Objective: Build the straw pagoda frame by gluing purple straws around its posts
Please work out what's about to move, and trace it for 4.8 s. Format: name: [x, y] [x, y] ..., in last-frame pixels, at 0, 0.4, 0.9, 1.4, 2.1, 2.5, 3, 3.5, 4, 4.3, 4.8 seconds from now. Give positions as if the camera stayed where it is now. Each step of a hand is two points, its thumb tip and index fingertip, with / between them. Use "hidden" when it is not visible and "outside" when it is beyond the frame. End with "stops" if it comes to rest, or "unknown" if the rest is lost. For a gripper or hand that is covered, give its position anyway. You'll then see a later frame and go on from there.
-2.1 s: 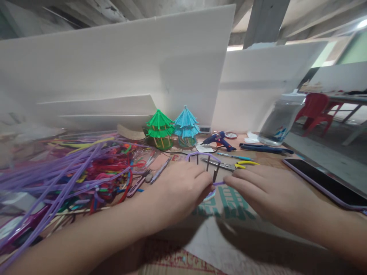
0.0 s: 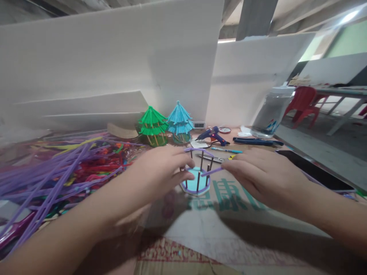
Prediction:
purple straw piece: [210, 173] [201, 168] stops
right hand: [233, 174]/[223, 171] [223, 170]/[215, 167] [219, 168]/[206, 166] [217, 170]/[206, 167] [217, 170]/[208, 172] [216, 172]/[209, 173] [217, 172]/[210, 174] [216, 173]/[210, 174] [216, 173]/[210, 175] [214, 173]/[210, 175] [216, 174]/[211, 178]

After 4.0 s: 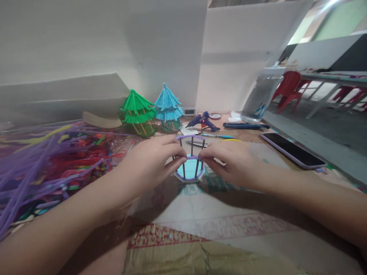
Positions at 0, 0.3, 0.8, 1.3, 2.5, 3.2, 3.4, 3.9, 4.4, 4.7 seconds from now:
left hand: [183, 157]/[182, 159] [184, 156]/[183, 159] [176, 154]/[181, 157] [178, 155]/[181, 158] [181, 155]/[178, 160] stops

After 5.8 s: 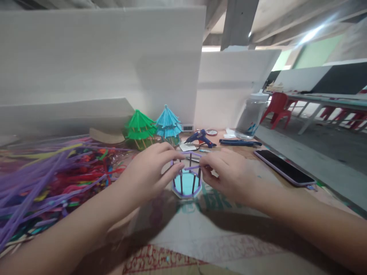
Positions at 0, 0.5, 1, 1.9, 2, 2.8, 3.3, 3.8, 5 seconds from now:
purple straw piece: [192, 167] [210, 150] [218, 158] [196, 133] [194, 133] [193, 142] [202, 151] [201, 151] [170, 132]
red and yellow handled scissors: [196, 162] [196, 162] [196, 162] hidden hidden [235, 181] [233, 177] [234, 170] [219, 172]
left hand: [182, 163]/[185, 161] [207, 156]/[217, 146] [220, 168]/[222, 149] [194, 145]/[193, 153] [191, 142]/[189, 151] [197, 147]/[192, 154] [204, 159]/[200, 163] [202, 158]/[196, 165] [167, 138]/[164, 142]
right hand: [205, 165]/[204, 172] [216, 148]/[214, 152] [220, 151]/[225, 157] unknown

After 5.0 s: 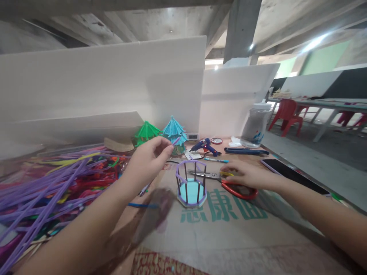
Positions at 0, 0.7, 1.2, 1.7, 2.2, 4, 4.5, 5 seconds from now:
purple straw piece: [176, 141] [173, 167] hidden hidden hidden hidden hidden hidden
dark blue hot glue gun: [204, 146] [203, 145] [216, 143] [206, 158] [191, 180] [207, 179] [210, 179] [215, 179]
left hand: [173, 146]/[171, 150] [178, 171]/[174, 176] [173, 167]/[171, 170] [173, 169]/[171, 172] [175, 172]/[173, 174] [175, 172]/[174, 174] unknown
right hand: [225, 177]/[221, 171] [204, 150]/[206, 149] [216, 145]/[214, 145] unknown

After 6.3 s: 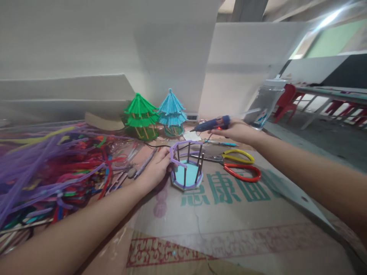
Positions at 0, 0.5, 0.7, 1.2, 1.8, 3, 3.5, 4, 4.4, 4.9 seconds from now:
purple straw piece: hidden [170, 132] [185, 148] [205, 153] [192, 158] [185, 165] [187, 165] [193, 165] stops
dark blue hot glue gun: [214, 125] [203, 127] stops
left hand: [176, 155]/[172, 159] [165, 137]/[163, 143] [175, 148]/[175, 157] [193, 151]/[192, 155] [183, 161]/[186, 152] [180, 164]/[179, 164] [180, 164]/[180, 164] [185, 163]/[186, 157] [195, 184]/[189, 134] [184, 167]/[190, 130]
right hand: [209, 132]/[212, 131] [200, 135]/[204, 133] [207, 137]/[209, 133] [223, 142]/[216, 139] [200, 156]/[199, 159] [194, 167]/[192, 171] [191, 168]/[188, 161] [215, 147]/[220, 151] [213, 139]/[213, 131] [203, 133]/[205, 131]

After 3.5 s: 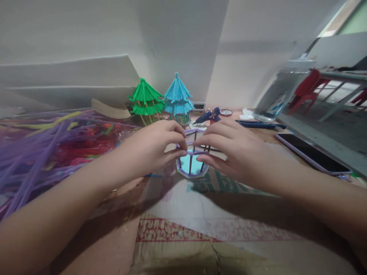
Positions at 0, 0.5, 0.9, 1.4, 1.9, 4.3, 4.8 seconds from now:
dark blue hot glue gun: [210, 116] [210, 116] [210, 116] [211, 115] [251, 94] [253, 146] [255, 144]
left hand: [186, 152]/[186, 152] [192, 150]/[192, 145] [202, 172]/[196, 121] [190, 155]/[198, 117] [195, 159]/[202, 144] [195, 151]/[194, 153] [195, 151]/[194, 153]
right hand: [198, 156]/[195, 149] [224, 135]/[229, 140] [221, 128]/[221, 120] [210, 123]/[212, 120] [234, 114]/[230, 111] [240, 162]/[238, 157] [242, 161]/[240, 157]

